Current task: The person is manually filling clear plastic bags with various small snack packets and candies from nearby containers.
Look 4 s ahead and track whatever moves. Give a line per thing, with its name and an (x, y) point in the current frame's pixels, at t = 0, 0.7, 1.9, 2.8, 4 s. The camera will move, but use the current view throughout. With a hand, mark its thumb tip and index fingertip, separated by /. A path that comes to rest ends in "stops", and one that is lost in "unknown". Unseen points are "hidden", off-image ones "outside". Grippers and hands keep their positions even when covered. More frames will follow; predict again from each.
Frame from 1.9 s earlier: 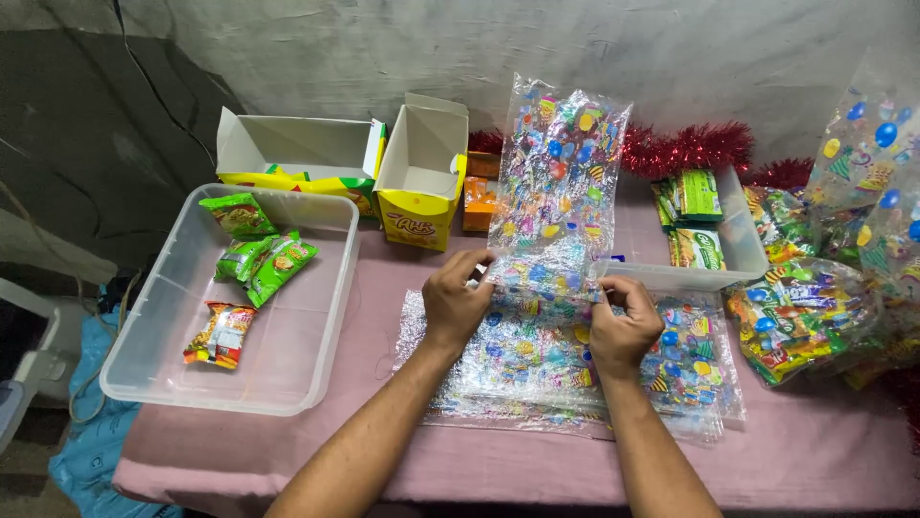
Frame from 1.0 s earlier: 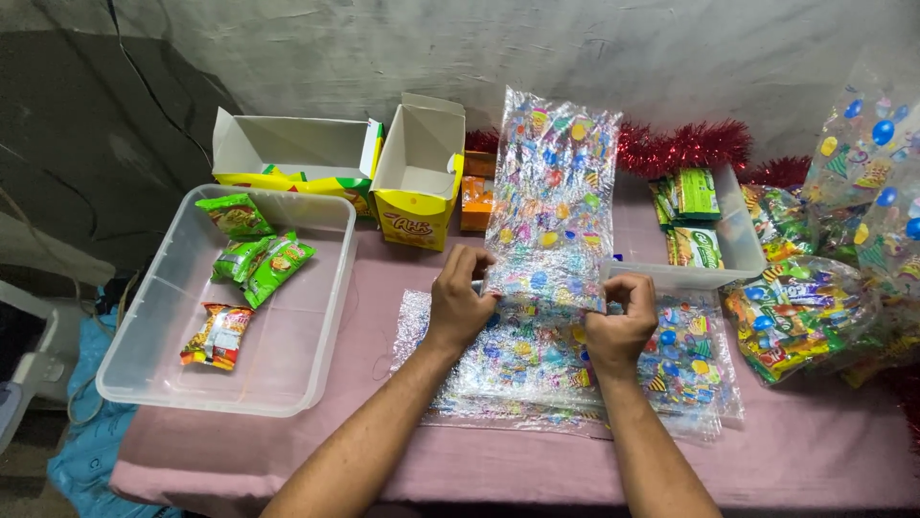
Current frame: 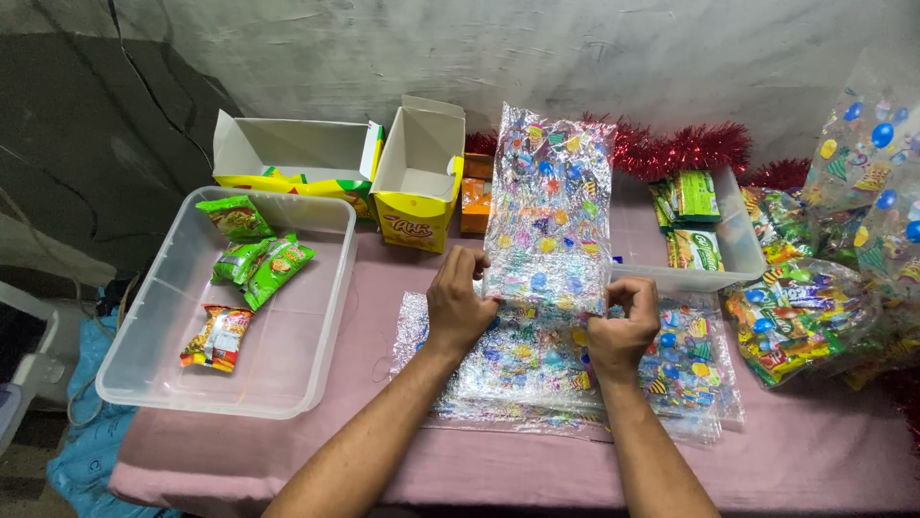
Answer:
right hand: (600, 292)/(610, 292) (610, 298)/(610, 287) (605, 289)/(612, 289) (606, 290)/(612, 287) (610, 293)/(605, 274)

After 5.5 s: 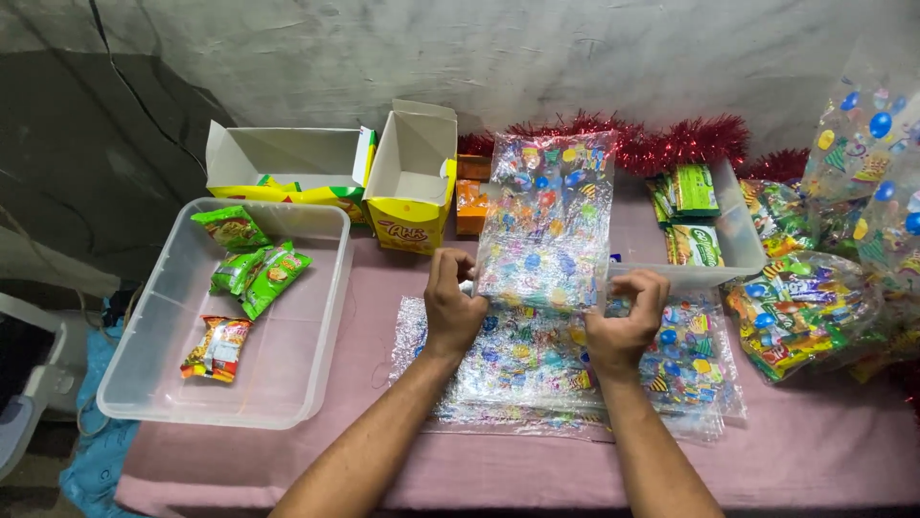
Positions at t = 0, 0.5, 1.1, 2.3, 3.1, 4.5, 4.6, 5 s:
right hand: (605, 290)/(615, 282) (604, 293)/(600, 270) (601, 288)/(600, 280) (605, 296)/(605, 291) (603, 291)/(605, 286) stops

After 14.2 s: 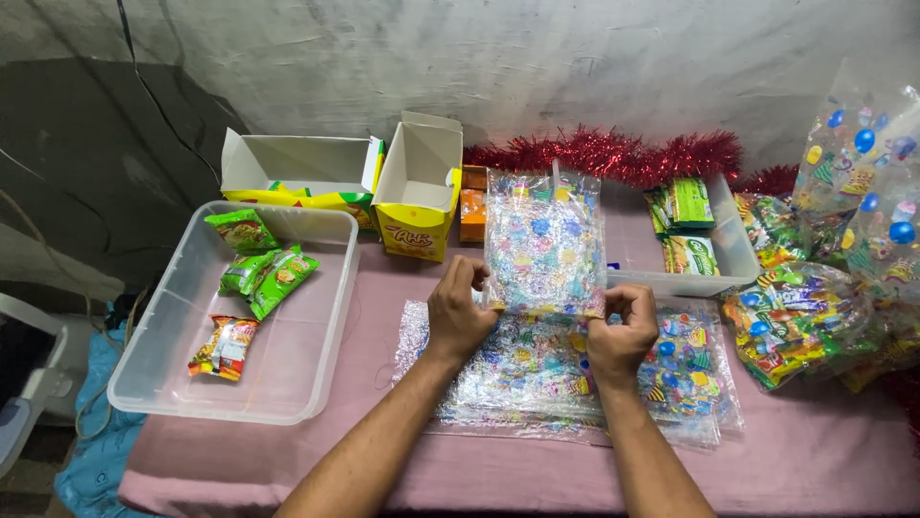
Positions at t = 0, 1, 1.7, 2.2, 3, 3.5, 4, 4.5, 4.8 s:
left hand: (488, 299)/(484, 281) (485, 293)/(485, 277) (491, 296)/(484, 279) (489, 285)/(494, 274) (492, 284)/(495, 277) (486, 287)/(495, 280) (483, 284)/(483, 284) (478, 290)/(492, 278) (472, 290)/(487, 281)
right hand: (597, 294)/(605, 298) (591, 298)/(594, 294) (595, 298)/(601, 297) (600, 305)/(594, 284) (601, 302)/(598, 284) (598, 298)/(603, 293) (614, 313)/(606, 301) stops

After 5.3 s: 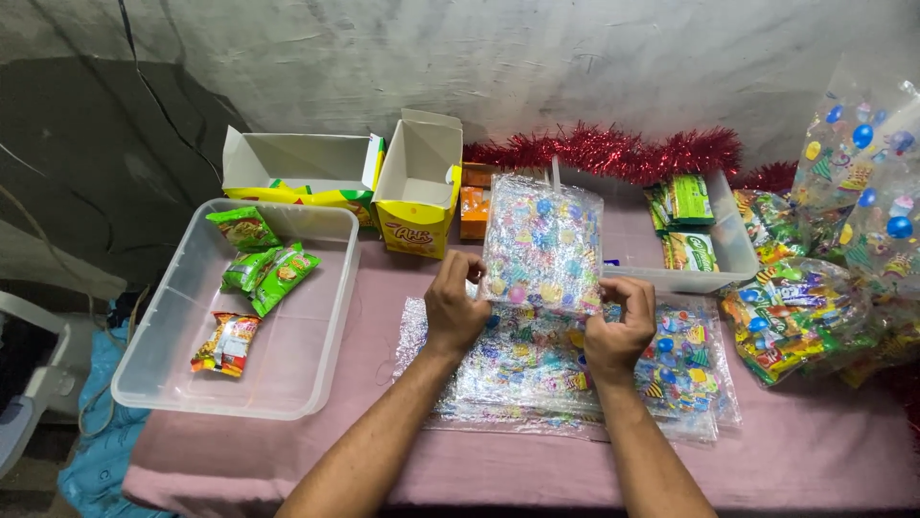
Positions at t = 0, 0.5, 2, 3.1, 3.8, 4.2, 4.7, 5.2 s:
clear balloon-print plastic bag: (543, 246) (545, 250) (558, 306) (526, 328) (499, 316) (491, 297) (480, 296) (484, 299)
left hand: (469, 292)/(483, 276) (502, 288)/(491, 260) (517, 227)/(514, 226) (493, 253)/(491, 248) (452, 250)/(456, 247) (452, 254)/(456, 244) (436, 237)/(446, 223) (475, 246)/(483, 223)
right hand: (607, 312)/(600, 283) (611, 310)/(600, 281) (618, 232)/(617, 242) (504, 260)/(508, 272) (571, 257)/(558, 261) (539, 272)/(530, 244) (529, 260)/(524, 254) (527, 268)/(524, 266)

